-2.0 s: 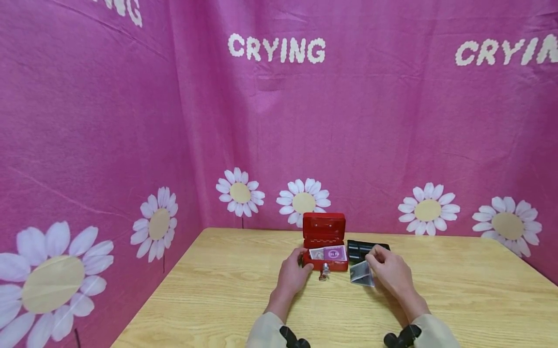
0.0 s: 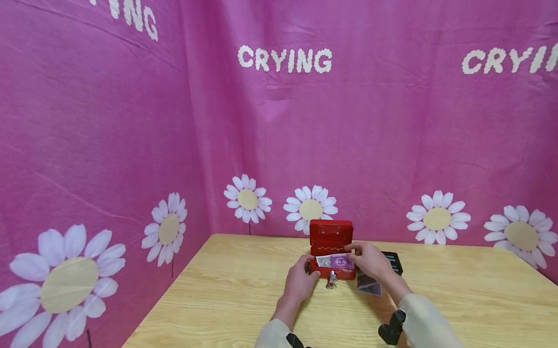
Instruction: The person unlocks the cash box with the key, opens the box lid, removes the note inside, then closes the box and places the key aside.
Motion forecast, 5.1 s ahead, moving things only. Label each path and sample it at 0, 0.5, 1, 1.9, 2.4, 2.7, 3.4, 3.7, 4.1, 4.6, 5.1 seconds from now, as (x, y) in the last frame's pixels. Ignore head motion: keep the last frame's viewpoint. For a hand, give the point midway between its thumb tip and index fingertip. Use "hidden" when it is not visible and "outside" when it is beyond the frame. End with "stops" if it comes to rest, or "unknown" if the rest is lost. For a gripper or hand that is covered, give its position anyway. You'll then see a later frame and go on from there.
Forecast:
purple folded banknote: (341, 261) (341, 261) (341, 261) (341, 261) (339, 257) (338, 251) (342, 251) (348, 251) (362, 254) (371, 258) (387, 265)
right hand: (347, 249) (350, 249) (349, 250) (349, 254) (347, 249) (347, 244) (349, 243) (355, 242) (367, 243) (376, 248) (393, 254)

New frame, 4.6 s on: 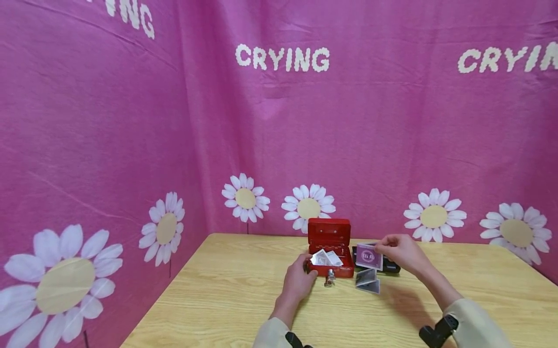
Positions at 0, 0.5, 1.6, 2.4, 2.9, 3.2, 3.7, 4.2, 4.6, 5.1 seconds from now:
purple folded banknote: (369, 256) (384, 263) (395, 286) stops
right hand: (374, 246) (391, 252) (399, 271) (394, 259) (378, 254) (368, 252) (356, 254) (342, 253) (334, 252) (330, 253)

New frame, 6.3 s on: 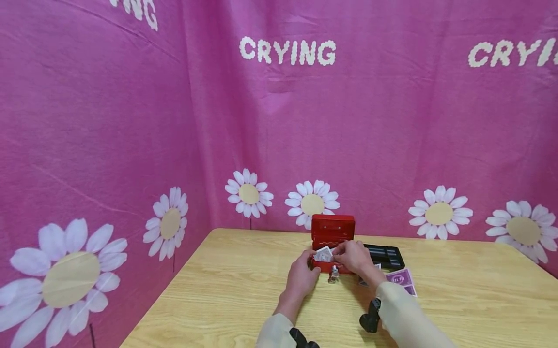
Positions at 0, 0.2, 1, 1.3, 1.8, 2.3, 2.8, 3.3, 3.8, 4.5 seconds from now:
brown folded banknote: (323, 254) (323, 254) (329, 251) (332, 250) (329, 253) (333, 259) (340, 265) (348, 269) (359, 274) (367, 290)
right hand: (335, 254) (334, 253) (340, 251) (342, 250) (341, 253) (346, 259) (351, 264) (357, 269) (367, 279) (373, 292)

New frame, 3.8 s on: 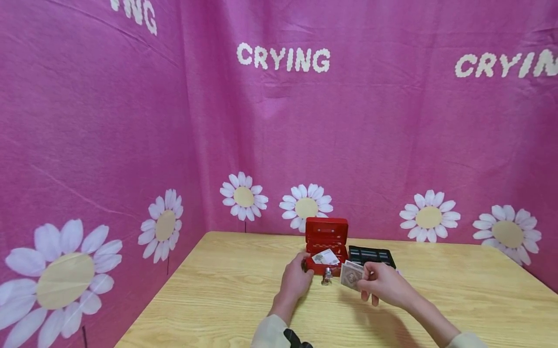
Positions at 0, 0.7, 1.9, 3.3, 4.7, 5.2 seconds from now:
brown folded banknote: (352, 276) (360, 290) (356, 297) stops
right hand: (359, 280) (366, 292) (359, 293) (343, 260) stops

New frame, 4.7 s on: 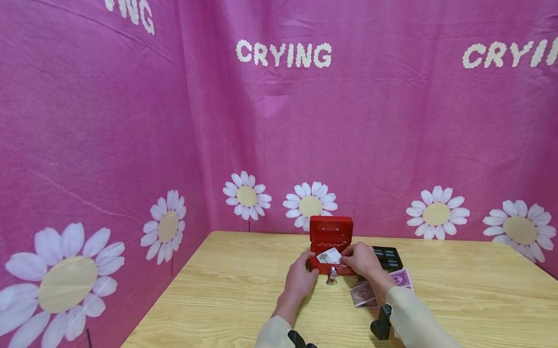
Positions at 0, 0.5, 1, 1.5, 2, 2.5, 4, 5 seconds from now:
white folded banknote: (329, 256) (329, 257) (330, 257) (334, 253) (337, 249) (345, 249) (372, 269) (397, 291)
right hand: (342, 255) (345, 257) (346, 259) (345, 255) (346, 250) (355, 251) (388, 266) (413, 280)

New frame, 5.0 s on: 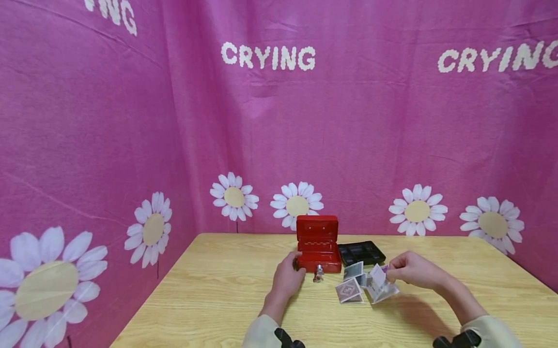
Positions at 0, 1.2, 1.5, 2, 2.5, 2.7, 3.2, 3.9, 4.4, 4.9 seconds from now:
white folded banknote: (380, 285) (387, 299) stops
right hand: (394, 274) (403, 288) (404, 291) (394, 276) (370, 253) (369, 252) (369, 250) (374, 252) (375, 256) (376, 257)

